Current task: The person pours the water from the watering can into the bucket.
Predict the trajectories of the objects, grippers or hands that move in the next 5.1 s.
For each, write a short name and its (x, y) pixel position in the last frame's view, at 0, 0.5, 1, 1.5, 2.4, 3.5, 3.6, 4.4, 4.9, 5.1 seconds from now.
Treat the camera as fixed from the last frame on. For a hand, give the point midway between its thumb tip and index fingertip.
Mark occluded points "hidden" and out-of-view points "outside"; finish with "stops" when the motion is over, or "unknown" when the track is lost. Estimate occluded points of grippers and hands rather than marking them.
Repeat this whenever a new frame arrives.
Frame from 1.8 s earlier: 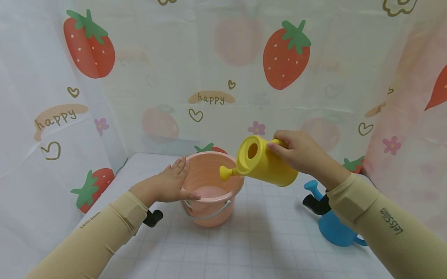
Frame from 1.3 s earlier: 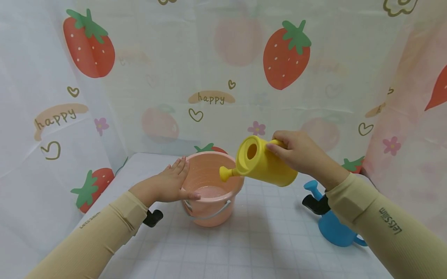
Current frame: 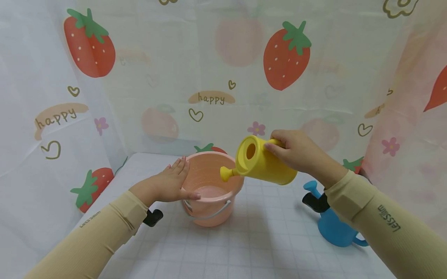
yellow watering can: (266, 160) (266, 160) (263, 160) (263, 160) (262, 159) (259, 159) stops
right hand: (263, 150) (262, 150) (258, 150) (258, 150) (256, 150) (253, 151) stops

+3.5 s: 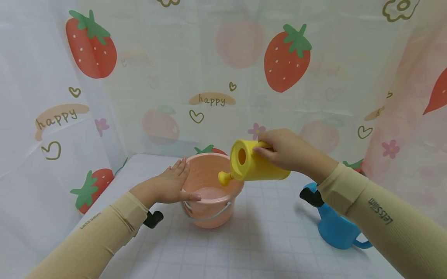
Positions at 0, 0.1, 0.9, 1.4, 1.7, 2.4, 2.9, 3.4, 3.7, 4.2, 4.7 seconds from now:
right hand: (254, 152) (254, 151) (252, 152) (252, 153) (253, 153) (254, 154) (254, 155) (255, 155) (257, 156) (264, 153) (268, 153)

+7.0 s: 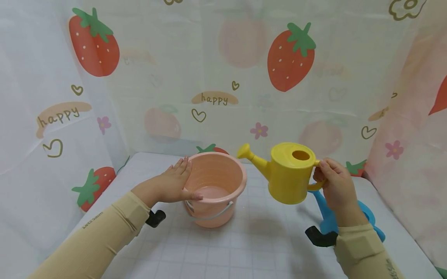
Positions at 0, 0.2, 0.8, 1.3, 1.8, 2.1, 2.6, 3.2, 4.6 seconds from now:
yellow watering can: (290, 174) (296, 174) (302, 182) (297, 192) (290, 199) (287, 201) (281, 204) (281, 205) (282, 208)
right hand: (309, 163) (314, 164) (319, 175) (311, 185) (303, 193) (300, 195) (293, 197) (293, 200) (293, 205)

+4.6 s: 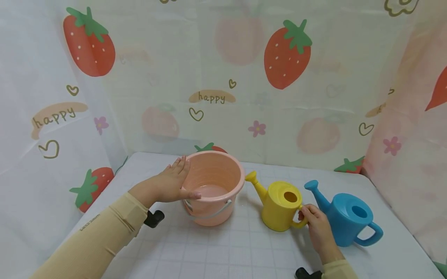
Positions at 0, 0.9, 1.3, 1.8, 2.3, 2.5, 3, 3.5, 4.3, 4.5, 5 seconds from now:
right hand: (292, 203) (300, 194) (304, 188) (319, 183) (344, 184) (357, 189) (376, 207) (367, 212) (354, 218) (354, 219) (353, 222)

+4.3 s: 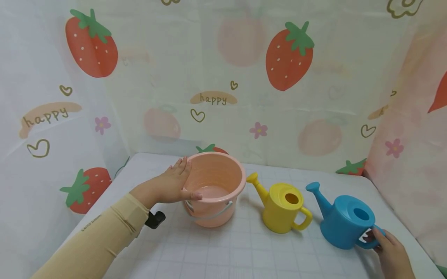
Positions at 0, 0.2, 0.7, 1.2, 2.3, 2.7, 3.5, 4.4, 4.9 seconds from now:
blue watering can: (347, 222) (347, 222) (347, 222) (346, 222) (344, 220) (347, 216) (351, 197) (342, 175) (324, 165)
right hand: (357, 221) (357, 222) (356, 225) (358, 225) (355, 220) (358, 217) (363, 201) (355, 177) (339, 165)

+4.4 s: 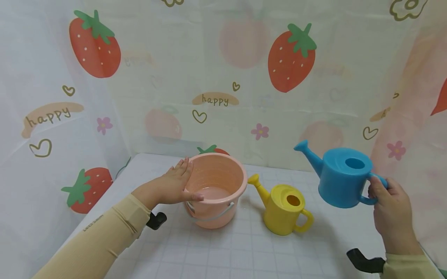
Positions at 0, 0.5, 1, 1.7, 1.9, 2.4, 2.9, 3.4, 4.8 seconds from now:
blue watering can: (344, 177) (326, 168) (308, 164) (282, 161) (277, 162) (272, 163) stops
right hand: (357, 179) (340, 167) (324, 160) (299, 155) (294, 155) (284, 153) (281, 152) (281, 151) (278, 149)

